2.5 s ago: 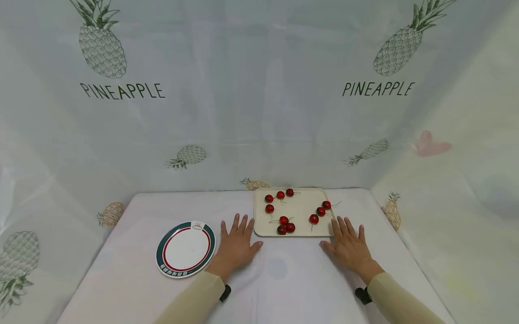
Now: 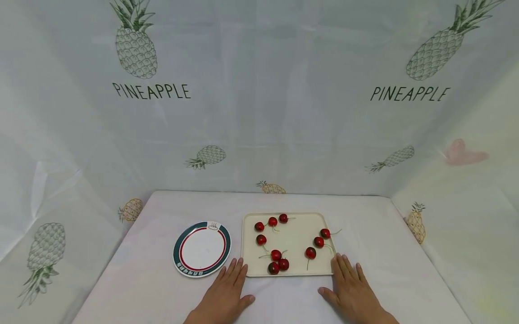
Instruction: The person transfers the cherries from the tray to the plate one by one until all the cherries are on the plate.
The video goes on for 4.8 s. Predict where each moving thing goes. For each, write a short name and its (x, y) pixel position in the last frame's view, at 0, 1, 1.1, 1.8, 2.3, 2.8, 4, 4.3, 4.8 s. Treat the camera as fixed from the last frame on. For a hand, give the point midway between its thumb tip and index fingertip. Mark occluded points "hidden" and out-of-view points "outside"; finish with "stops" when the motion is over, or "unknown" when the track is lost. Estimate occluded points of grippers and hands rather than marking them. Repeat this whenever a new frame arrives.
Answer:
left hand: (251, 289) (203, 238) (188, 232) (175, 241) (183, 248) stops

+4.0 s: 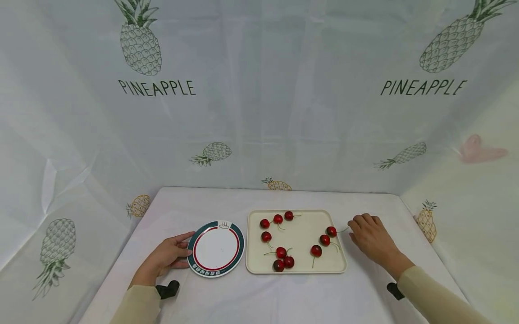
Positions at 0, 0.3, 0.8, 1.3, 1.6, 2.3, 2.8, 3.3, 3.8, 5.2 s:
red cherry with stem: (331, 231) (331, 231) (330, 229) (332, 218) (319, 213) (283, 213) (255, 221) (228, 232) (217, 242) (202, 246)
right hand: (356, 235) (354, 233) (355, 233) (354, 232) (343, 227) (306, 224) (276, 231) (247, 238) (235, 248) (218, 250)

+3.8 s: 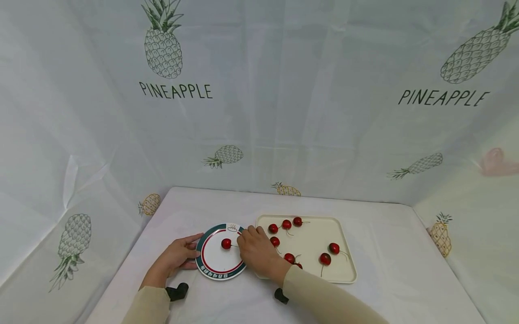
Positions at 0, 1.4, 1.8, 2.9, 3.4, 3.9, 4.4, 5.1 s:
red cherry with stem: (226, 244) (211, 248) stops
right hand: (244, 251) (227, 252) (228, 253) (255, 247) (291, 247) (335, 252) (357, 262) (359, 263)

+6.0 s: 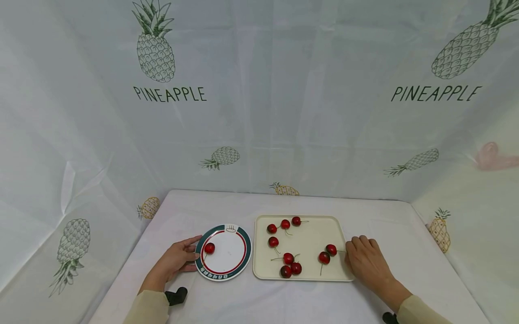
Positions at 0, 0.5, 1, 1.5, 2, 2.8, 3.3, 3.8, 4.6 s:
red cherry with stem: (331, 250) (323, 240) (298, 234) (268, 233) (239, 237) (220, 240) (215, 242) stops
right hand: (356, 257) (348, 246) (321, 239) (288, 236) (256, 239) (233, 240) (229, 243) (225, 244) (224, 246)

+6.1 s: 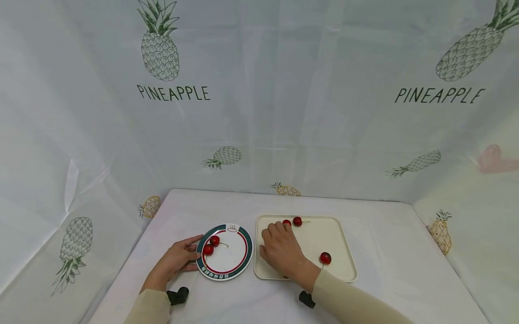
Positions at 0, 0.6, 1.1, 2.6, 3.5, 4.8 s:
red cherry with stem: (325, 258) (325, 258) (325, 258) (325, 257) (325, 257) (305, 235)
right hand: (266, 245) (315, 254) (331, 273) (347, 268) (341, 258) (326, 243)

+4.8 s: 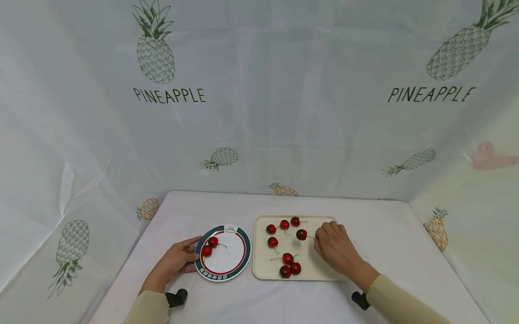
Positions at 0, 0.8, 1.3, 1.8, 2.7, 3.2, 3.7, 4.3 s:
red cherry with stem: (302, 235) (267, 230) (250, 231) (240, 232) (224, 231) stops
right hand: (323, 242) (287, 236) (270, 235) (259, 236) (240, 236) stops

